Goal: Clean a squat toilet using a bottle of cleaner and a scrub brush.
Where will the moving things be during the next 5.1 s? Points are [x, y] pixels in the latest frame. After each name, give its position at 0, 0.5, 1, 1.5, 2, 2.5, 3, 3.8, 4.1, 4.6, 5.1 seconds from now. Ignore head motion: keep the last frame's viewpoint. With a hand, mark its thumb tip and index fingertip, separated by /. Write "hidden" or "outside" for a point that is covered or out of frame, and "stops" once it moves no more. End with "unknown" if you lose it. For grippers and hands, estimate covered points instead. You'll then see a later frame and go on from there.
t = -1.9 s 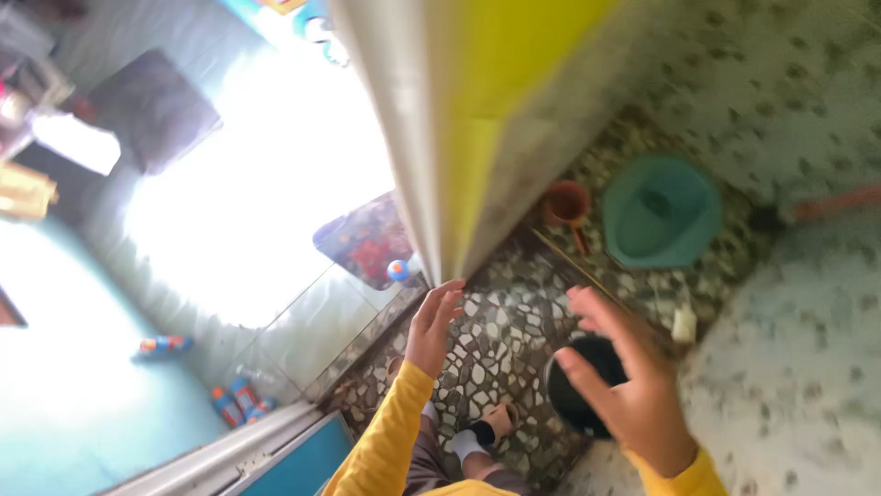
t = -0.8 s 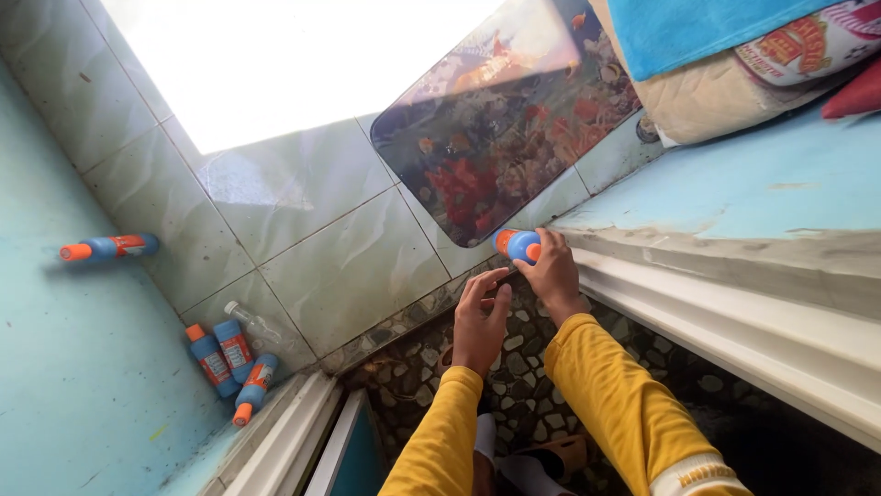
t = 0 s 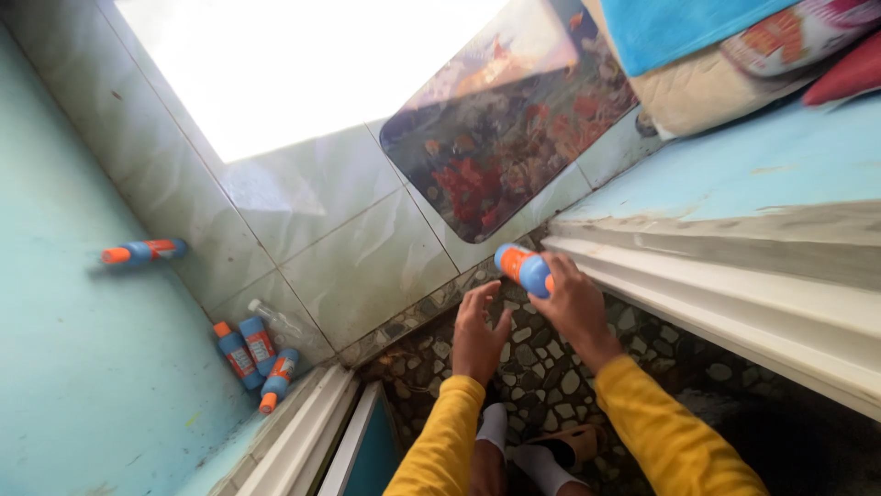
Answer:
blue cleaner bottle with orange label: [522, 266] outside outside hidden hidden hidden hidden hidden outside outside outside
orange bottle cap: [551, 284] outside hidden hidden hidden hidden hidden hidden outside hidden hidden
left hand: [509, 313]/[498, 284] outside unknown
right hand: [531, 293]/[546, 251] outside unknown

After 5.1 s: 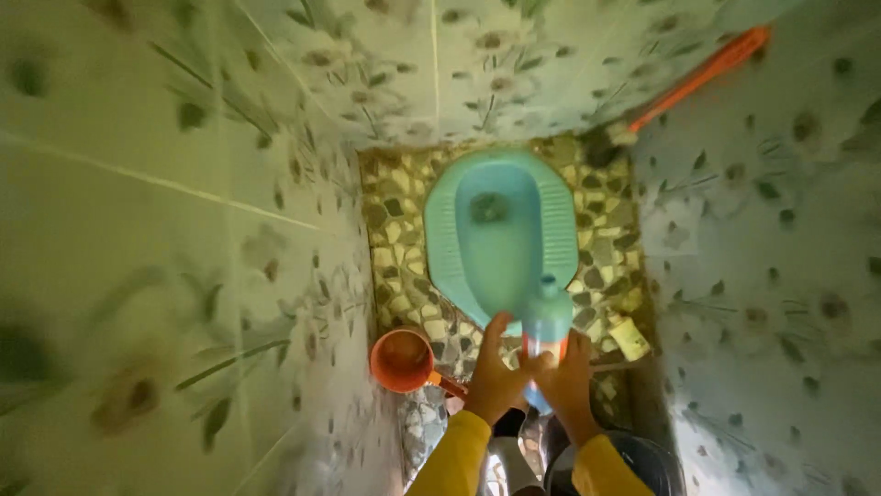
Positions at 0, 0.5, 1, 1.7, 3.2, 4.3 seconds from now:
blue cleaner bottle with orange label: [545, 344] [529, 279] [517, 260] [551, 268] [535, 343] [461, 313]
left hand: [547, 362]/[509, 314] [510, 324]/[481, 301] [497, 311]/[470, 291] [508, 313]/[486, 295] [496, 330]/[489, 319] [423, 336]/[421, 325]
right hand: [521, 366]/[553, 348] [513, 293]/[543, 277] [502, 276]/[532, 257] [534, 279]/[561, 261] [527, 358]/[547, 340] [453, 331]/[473, 303]

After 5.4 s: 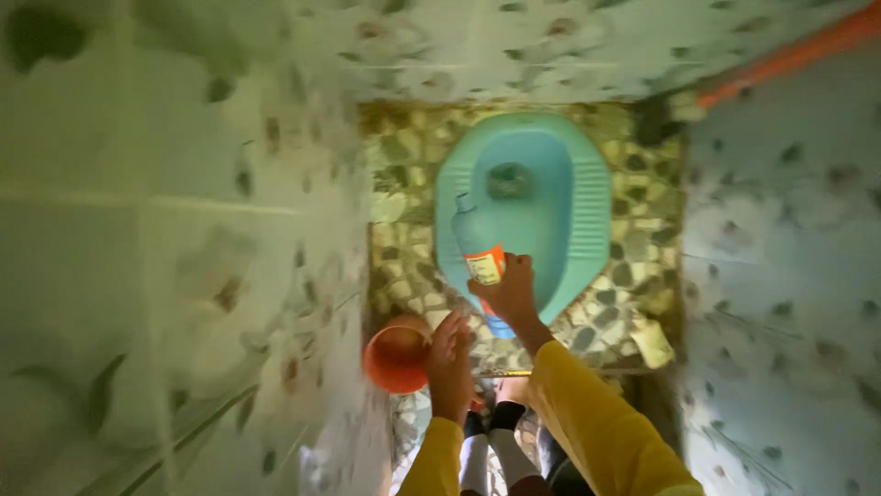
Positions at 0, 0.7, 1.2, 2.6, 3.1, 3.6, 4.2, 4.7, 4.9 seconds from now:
blue cleaner bottle with orange label: [485, 267] [622, 274] [627, 282] [573, 281] [547, 259] [608, 300] [663, 262] [668, 230] [662, 225]
orange bottle cap: hidden hidden hidden [700, 321] [676, 318] [621, 413] [773, 298] [758, 278] [757, 275]
left hand: [464, 330]/[460, 315] [530, 321]/[526, 303] [583, 330]/[566, 306] [578, 318]/[582, 252] [558, 294]/[561, 224] [621, 319]/[623, 263] [659, 293]/[699, 235] [653, 269]/[728, 211] [645, 269]/[722, 214]
right hand: [471, 283]/[499, 258] [596, 283]/[637, 279] [598, 290]/[642, 283] [684, 334]/[678, 295] [661, 326]/[680, 303] [610, 420]/[625, 408] [755, 305]/[790, 289] [742, 288]/[774, 268] [738, 286]/[773, 265]

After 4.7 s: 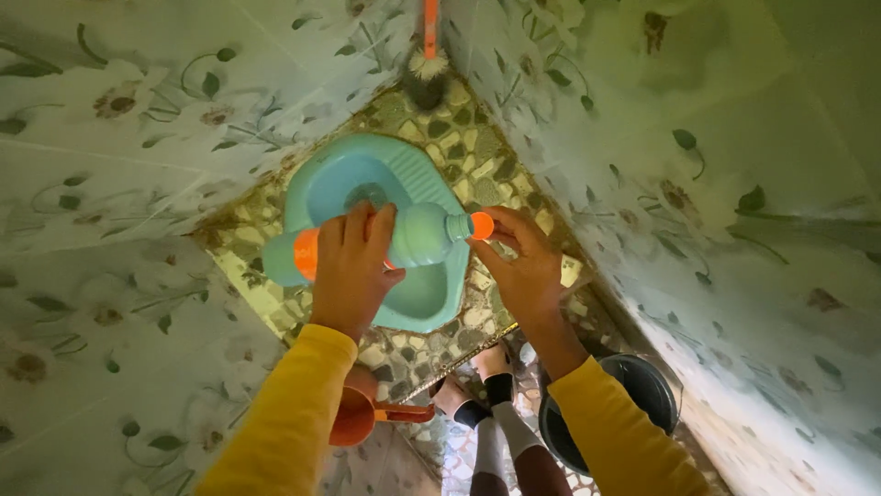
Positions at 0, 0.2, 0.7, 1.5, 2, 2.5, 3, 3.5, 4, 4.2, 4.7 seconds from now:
blue cleaner bottle with orange label: [365, 244] [353, 246] [341, 252] [333, 252] [329, 254] [327, 255] [325, 258] [323, 268] [334, 302] [349, 324] [399, 466]
orange bottle cap: [480, 225] [473, 225] [463, 229] [459, 232] [458, 234] [457, 236] [456, 239] [452, 247] [455, 263] [464, 286] [505, 417]
left hand: [395, 271]/[388, 205] [386, 277]/[383, 212] [377, 275]/[373, 213] [371, 281]/[369, 214] [368, 279]/[369, 214] [369, 283]/[371, 215] [365, 286]/[367, 219] [365, 295]/[364, 228] [376, 323]/[360, 259] [388, 339]/[349, 287] [438, 472]/[383, 450]
right hand: [473, 241]/[488, 209] [466, 243]/[480, 209] [457, 248]/[472, 213] [451, 249]/[466, 217] [451, 251]/[467, 218] [450, 254]/[466, 219] [448, 257]/[464, 223] [444, 263]/[459, 231] [449, 280]/[461, 242] [460, 304]/[470, 267] [497, 433]/[510, 406]

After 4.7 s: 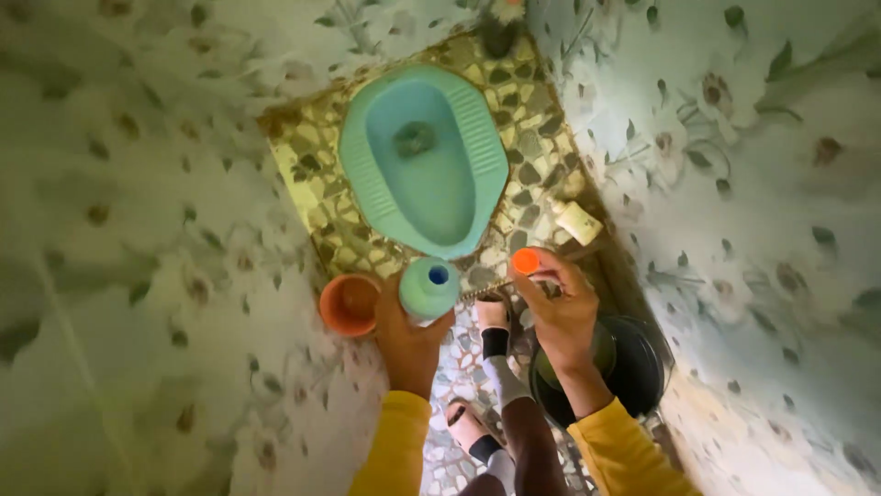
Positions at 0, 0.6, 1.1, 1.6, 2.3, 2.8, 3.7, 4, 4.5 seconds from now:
blue cleaner bottle with orange label: [420, 295] [453, 413] outside [466, 494] [428, 474] [416, 469] [412, 455] [418, 455] [434, 464]
orange bottle cap: [526, 262] [506, 380] [542, 448] [543, 462] [527, 451] [526, 445] [521, 431] [525, 429] [541, 438]
left hand: [452, 310]/[410, 276] [477, 426]/[439, 392] outside/[462, 472] [497, 492]/[464, 464] [464, 480]/[446, 440] [454, 479]/[445, 431] [450, 469]/[442, 419] [454, 462]/[447, 419] [469, 474]/[461, 430]
right hand: [515, 276]/[532, 253] [502, 393]/[513, 369] [538, 460]/[545, 433] [536, 477]/[544, 442] [519, 461]/[531, 437] [517, 453]/[531, 432] [513, 438]/[525, 419] [517, 437]/[531, 418] [534, 446]/[545, 425]

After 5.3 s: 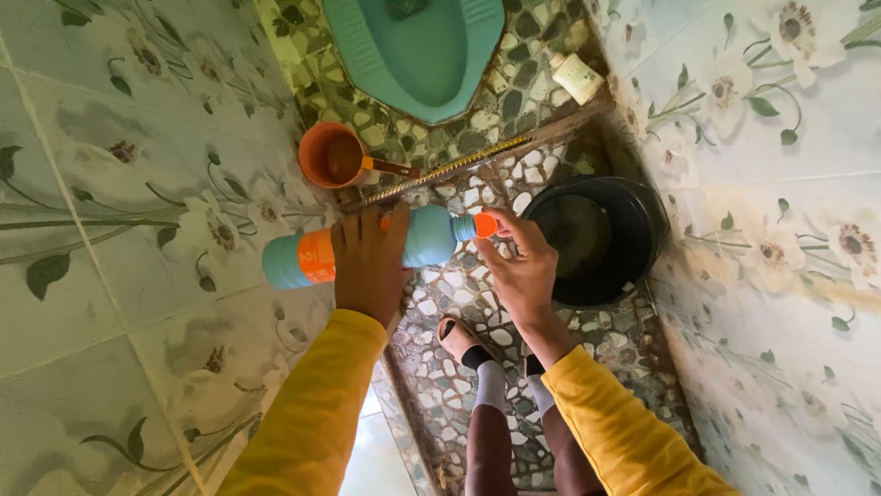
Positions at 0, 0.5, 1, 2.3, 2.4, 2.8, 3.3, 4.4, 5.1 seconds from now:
blue cleaner bottle with orange label: [366, 247] [358, 248] [348, 248] [348, 248] [348, 248] [347, 247] [344, 247] [362, 225] [359, 259]
orange bottle cap: [485, 225] [477, 228] [468, 230] [469, 232] [468, 232] [466, 232] [465, 233] [502, 173] [508, 162]
left hand: [408, 273]/[401, 207] [404, 269]/[398, 208] [389, 268]/[386, 207] [388, 267]/[389, 210] [388, 265]/[389, 210] [389, 268]/[388, 210] [390, 267]/[385, 212] [392, 238]/[342, 186] [393, 262]/[344, 230]
right hand: [478, 237]/[490, 209] [467, 241]/[480, 213] [458, 241]/[473, 214] [459, 243]/[470, 217] [458, 244]/[471, 217] [458, 243]/[470, 219] [457, 244]/[470, 220] [491, 185]/[508, 162] [498, 173]/[511, 150]

